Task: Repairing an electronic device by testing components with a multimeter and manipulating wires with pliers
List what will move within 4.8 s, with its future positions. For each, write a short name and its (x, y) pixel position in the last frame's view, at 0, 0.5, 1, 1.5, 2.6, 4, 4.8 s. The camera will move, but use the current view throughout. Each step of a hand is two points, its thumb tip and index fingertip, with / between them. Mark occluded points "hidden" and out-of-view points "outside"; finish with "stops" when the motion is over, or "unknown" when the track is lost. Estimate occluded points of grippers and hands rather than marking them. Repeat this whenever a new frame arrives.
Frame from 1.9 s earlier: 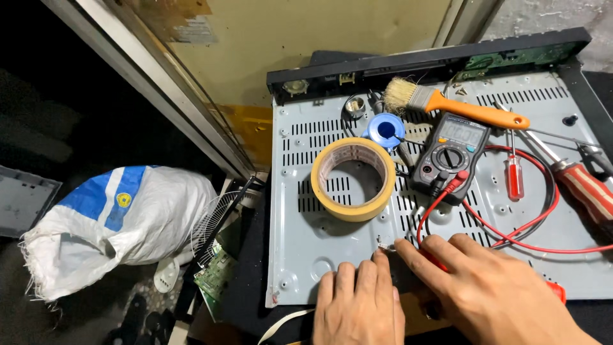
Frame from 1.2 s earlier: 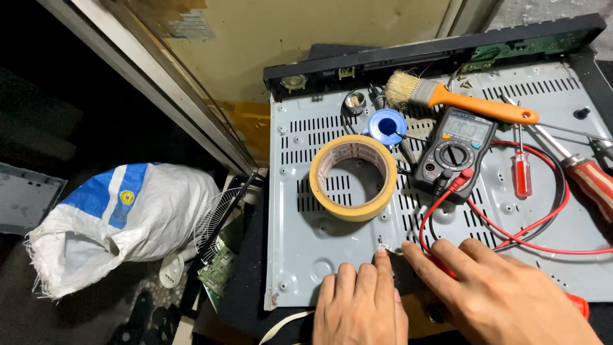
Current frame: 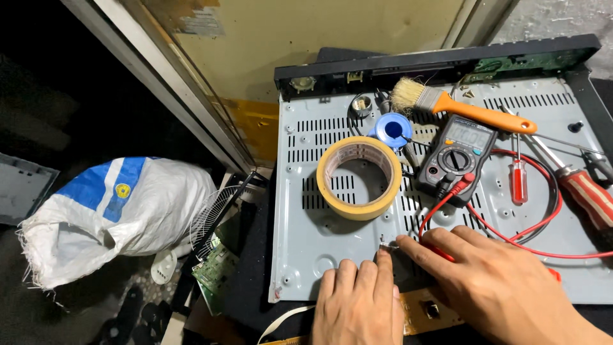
red utility knife: (484, 264) (489, 279) (491, 284) (501, 286) (488, 277) (492, 287) (502, 249)
long brown circuit board with white ribbon cable: (414, 314) (417, 312) (419, 309) (419, 309) (416, 310) (419, 308) (398, 315)
left hand: (398, 288)/(383, 250) (396, 284)/(383, 248) (393, 284)/(384, 248) (390, 285)/(384, 248) (395, 288)/(384, 249) (396, 289)/(385, 245) (384, 277)/(371, 244)
right hand: (433, 280)/(405, 239) (441, 288)/(408, 240) (442, 289)/(413, 243) (449, 295)/(417, 244) (444, 291)/(410, 240) (449, 288)/(417, 244) (455, 249)/(443, 214)

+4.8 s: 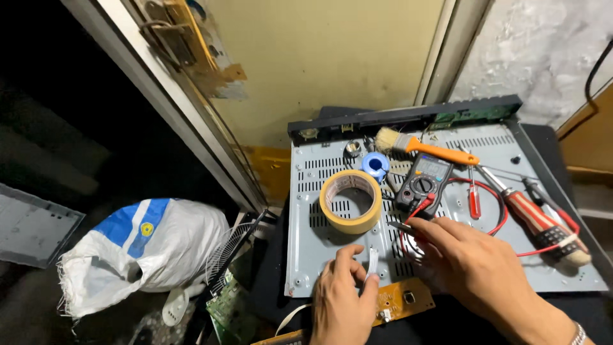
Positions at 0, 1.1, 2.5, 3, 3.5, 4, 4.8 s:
red utility knife: (455, 247) (493, 292) stops
long brown circuit board with white ribbon cable: (385, 307) (372, 306) (366, 306) (367, 303) (362, 302) (362, 302) (361, 294)
left hand: (373, 277)/(362, 251) (370, 264)/(375, 267) (368, 263)/(369, 260) (368, 265)/(369, 260) (361, 258)/(363, 256) (350, 253)/(356, 257) (344, 247)/(343, 251)
right hand: (424, 251)/(411, 223) (377, 235)/(386, 238) (378, 259)/(383, 257) (382, 262)/(383, 261) (382, 264)/(391, 260) (397, 261)/(411, 257) (388, 282)/(374, 278)

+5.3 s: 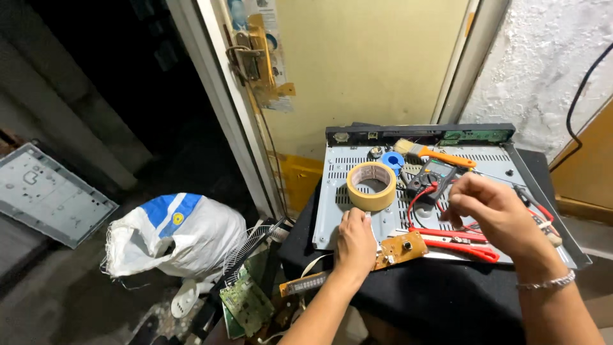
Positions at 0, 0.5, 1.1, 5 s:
right hand: (450, 199)/(448, 208) (392, 240)/(398, 239) (384, 253)/(388, 248) unknown

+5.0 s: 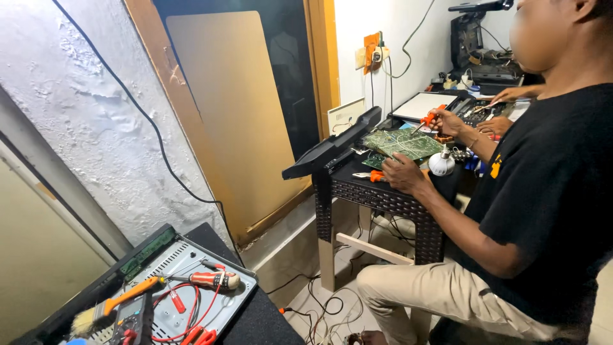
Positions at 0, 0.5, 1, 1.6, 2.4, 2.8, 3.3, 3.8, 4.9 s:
red utility knife: (197, 336) (197, 336) (197, 336) (197, 336) (197, 336) (197, 336) (197, 336) hidden outside

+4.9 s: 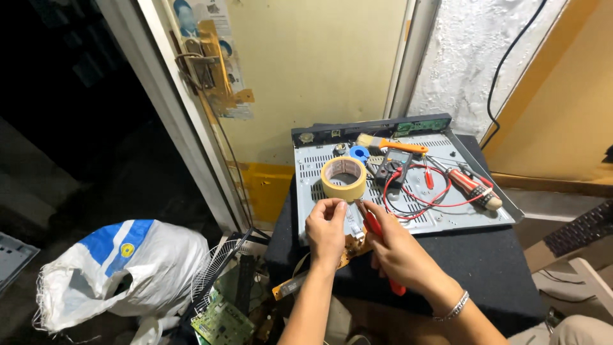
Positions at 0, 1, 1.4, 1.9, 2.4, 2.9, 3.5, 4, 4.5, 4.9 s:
red utility knife: (383, 247) (377, 246) (382, 249) (386, 247) (384, 253) (390, 254) (400, 256) (405, 258) (406, 262) (408, 264)
right hand: (370, 238)/(361, 208) (364, 235)/(352, 205) (369, 240)/(355, 213) (372, 235)/(359, 207) (369, 235)/(358, 215) (374, 241)/(361, 220) (382, 242)/(368, 231) (386, 241)/(371, 228) stops

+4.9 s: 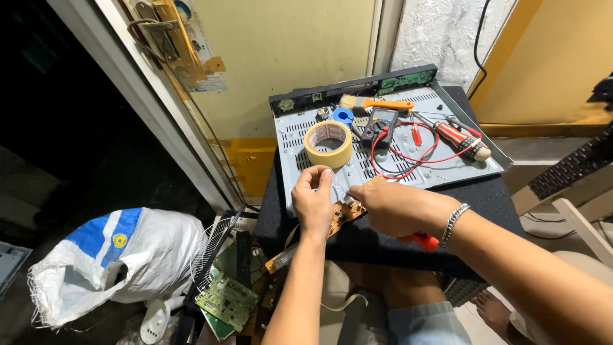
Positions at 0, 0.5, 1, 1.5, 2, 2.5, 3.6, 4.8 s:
red utility knife: (397, 224) (398, 224) (389, 203) (396, 141) (409, 173) stops
left hand: (327, 172)/(328, 170) (340, 182)/(339, 172) (333, 187)/(335, 178) (336, 188)/(336, 176) (334, 174)/(341, 182) (336, 172)/(342, 181) (328, 178)/(330, 175) (336, 180)/(339, 176)
right hand: (376, 207)/(357, 193) (375, 206)/(358, 197) (370, 195)/(362, 184) (382, 148)/(381, 132) (374, 161)/(363, 144) (345, 192)/(326, 177) (355, 195)/(355, 182) (438, 191)/(424, 168)

